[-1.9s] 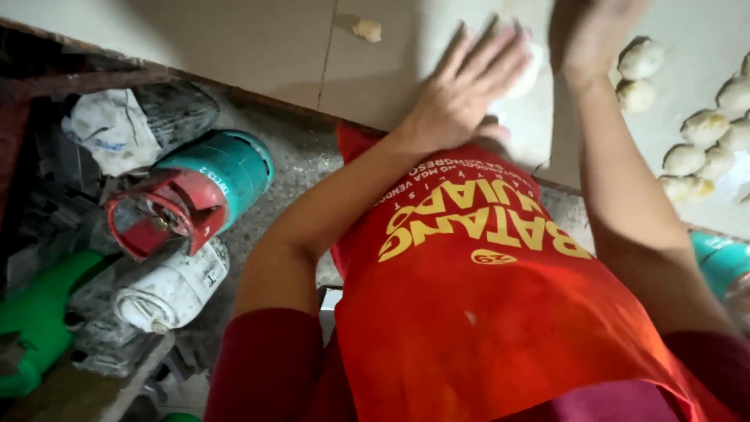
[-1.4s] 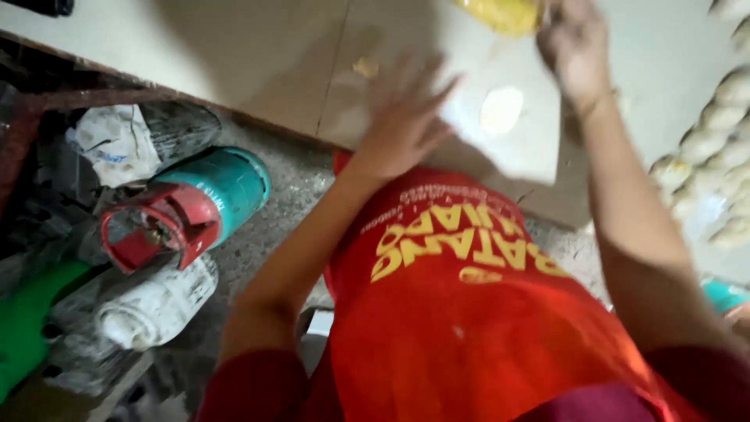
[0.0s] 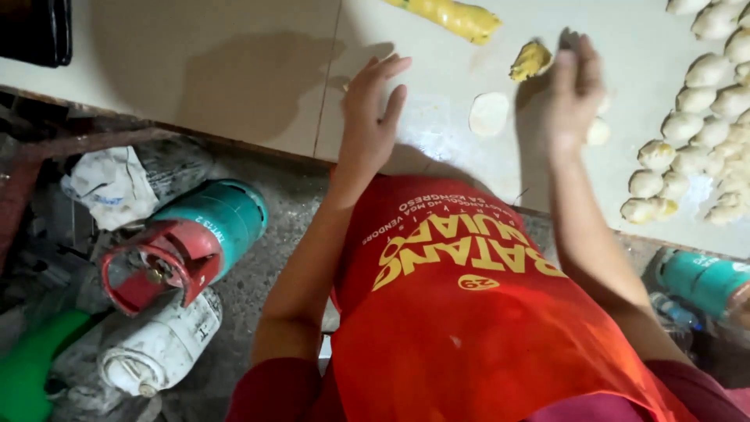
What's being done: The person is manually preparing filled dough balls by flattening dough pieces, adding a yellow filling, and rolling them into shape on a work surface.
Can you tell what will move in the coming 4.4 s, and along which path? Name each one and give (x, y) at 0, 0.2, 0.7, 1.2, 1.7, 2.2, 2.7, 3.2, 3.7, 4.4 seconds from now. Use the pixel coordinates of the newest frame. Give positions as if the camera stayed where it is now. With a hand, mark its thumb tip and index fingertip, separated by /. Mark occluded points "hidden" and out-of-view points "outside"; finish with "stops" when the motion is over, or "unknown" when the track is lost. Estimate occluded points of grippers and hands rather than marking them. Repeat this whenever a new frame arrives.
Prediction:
white dough wrapper: (489, 114) (489, 114) (489, 114) (489, 114) (489, 114) (489, 114) (489, 114) (500, 111) (497, 138) (487, 126)
yellow filling ball: (531, 60) (512, 68) (532, 101) (550, 88) (522, 142) (490, 126) (489, 124) (488, 125) (484, 138) (486, 130)
left hand: (408, 85)/(413, 61) (437, 64)/(428, 27) (521, 18)/(559, 8) (506, 16)/(546, 23) (471, 64)/(469, 35) (488, 140)/(491, 110) (489, 143)/(504, 92) (484, 128)/(485, 116) (494, 148)/(498, 129) (488, 122)/(487, 116)
right hand: (557, 56)/(574, 37) (505, 72)/(514, 45) (643, 76)/outside (585, 79)/(578, 19) (514, 147)/(527, 124) (508, 114)/(513, 112) (538, 119)/(533, 121) (507, 118)/(510, 117) (519, 160)/(536, 109) (491, 119)/(492, 117)

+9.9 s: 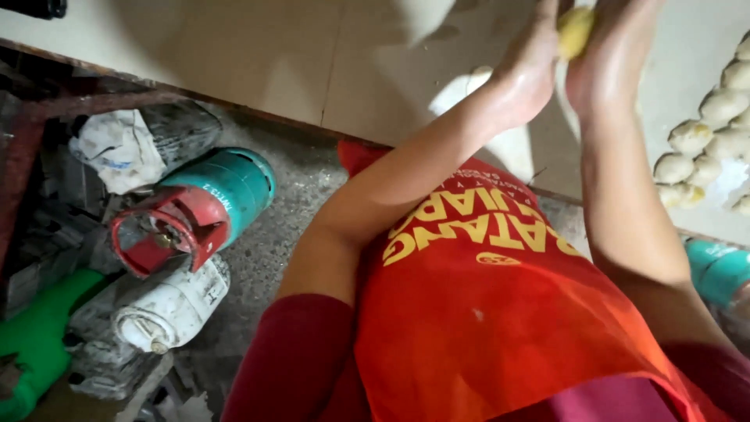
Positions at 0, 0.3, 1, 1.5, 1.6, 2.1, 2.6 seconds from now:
white dough wrapper: (478, 80) (478, 80) (503, 89) (484, 105) (504, 108) (490, 95) (503, 89)
yellow filling ball: (574, 33) (539, 93) (487, 99) (474, 103) (489, 104) (488, 106) (494, 102)
left hand: outside/(580, 3) (491, 30)/(470, 29) (482, 102)/(486, 92) (481, 105)/(489, 97) (487, 115)/(493, 100) (481, 96)/(477, 97) (482, 106)/(489, 86)

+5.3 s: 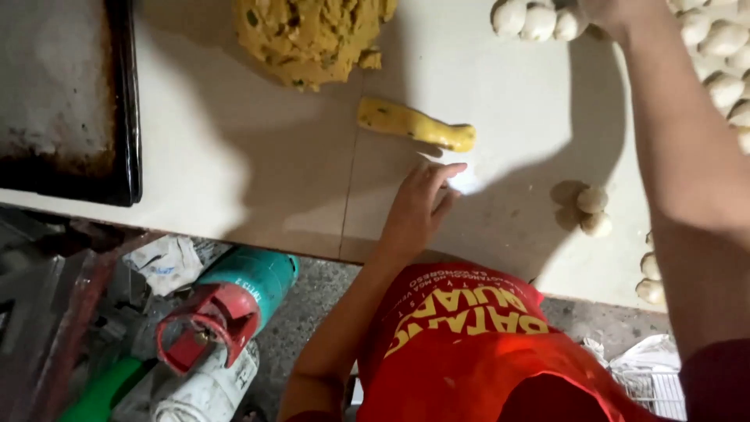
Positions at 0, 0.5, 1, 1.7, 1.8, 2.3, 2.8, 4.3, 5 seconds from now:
yellow filling log: (416, 124) (416, 124) (416, 124) (416, 124) (416, 124) (416, 107) (514, 157) (497, 172) (497, 172)
filled white dough ball: (509, 16) (523, 13) hidden hidden hidden hidden hidden hidden hidden
filled white dough ball: (538, 22) (554, 12) hidden hidden hidden hidden hidden hidden hidden
left hand: (455, 186)/(461, 162) (504, 40)/outside (518, 65)/(515, 33) (419, 153)/(426, 140) (389, 152)/(388, 133) (400, 114)/(397, 86) (499, 145)/(507, 116) (500, 260)/(507, 237) (558, 234)/(564, 233)

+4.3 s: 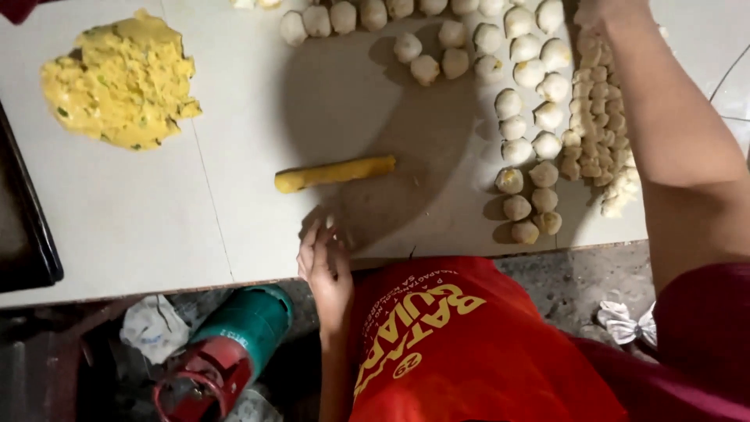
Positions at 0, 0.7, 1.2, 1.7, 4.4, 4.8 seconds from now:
handful of small dough pieces: hidden (397, 224) (386, 247) (384, 240) (280, 210) (280, 210)
white dough wrapper: hidden hidden hidden (395, 230) (372, 237) (379, 230)
yellow filling ball: hidden hidden hidden hidden (413, 188) (401, 204)
left hand: (339, 247)/(335, 225) (379, 209)/(390, 206) (374, 234)/(385, 226) (377, 250)/(385, 234) (388, 185)/(387, 145) (368, 180)/(378, 164)
right hand: (594, 12)/(604, 15) (600, 40)/(597, 22) (651, 36)/(649, 27) (416, 218)/(421, 218) (450, 149)/(391, 119) (373, 207)/(369, 186)

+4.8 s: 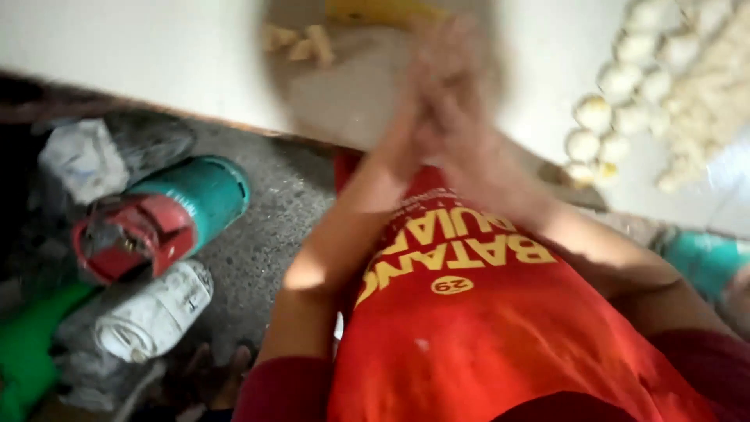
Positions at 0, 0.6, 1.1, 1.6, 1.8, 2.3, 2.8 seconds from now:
white dough wrapper: (419, 104) (429, 100) (431, 104) (431, 108) (426, 112) (430, 129) (454, 119)
yellow filling ball: (467, 73) (428, 102) (431, 103) (428, 109) (428, 114) (428, 126) (447, 123)
left hand: (428, 35)/(454, 10) (412, 129)/(410, 94) (431, 114)/(422, 81) (429, 124)/(423, 94) (425, 119)/(422, 103) (424, 127)/(424, 115) (426, 129)/(438, 108)
right hand: (416, 77)/(427, 41) (438, 110)/(435, 80) (444, 97)/(444, 95) (436, 109)/(440, 107) (447, 133)/(428, 125) (429, 144)/(427, 109) (462, 128)/(464, 99)

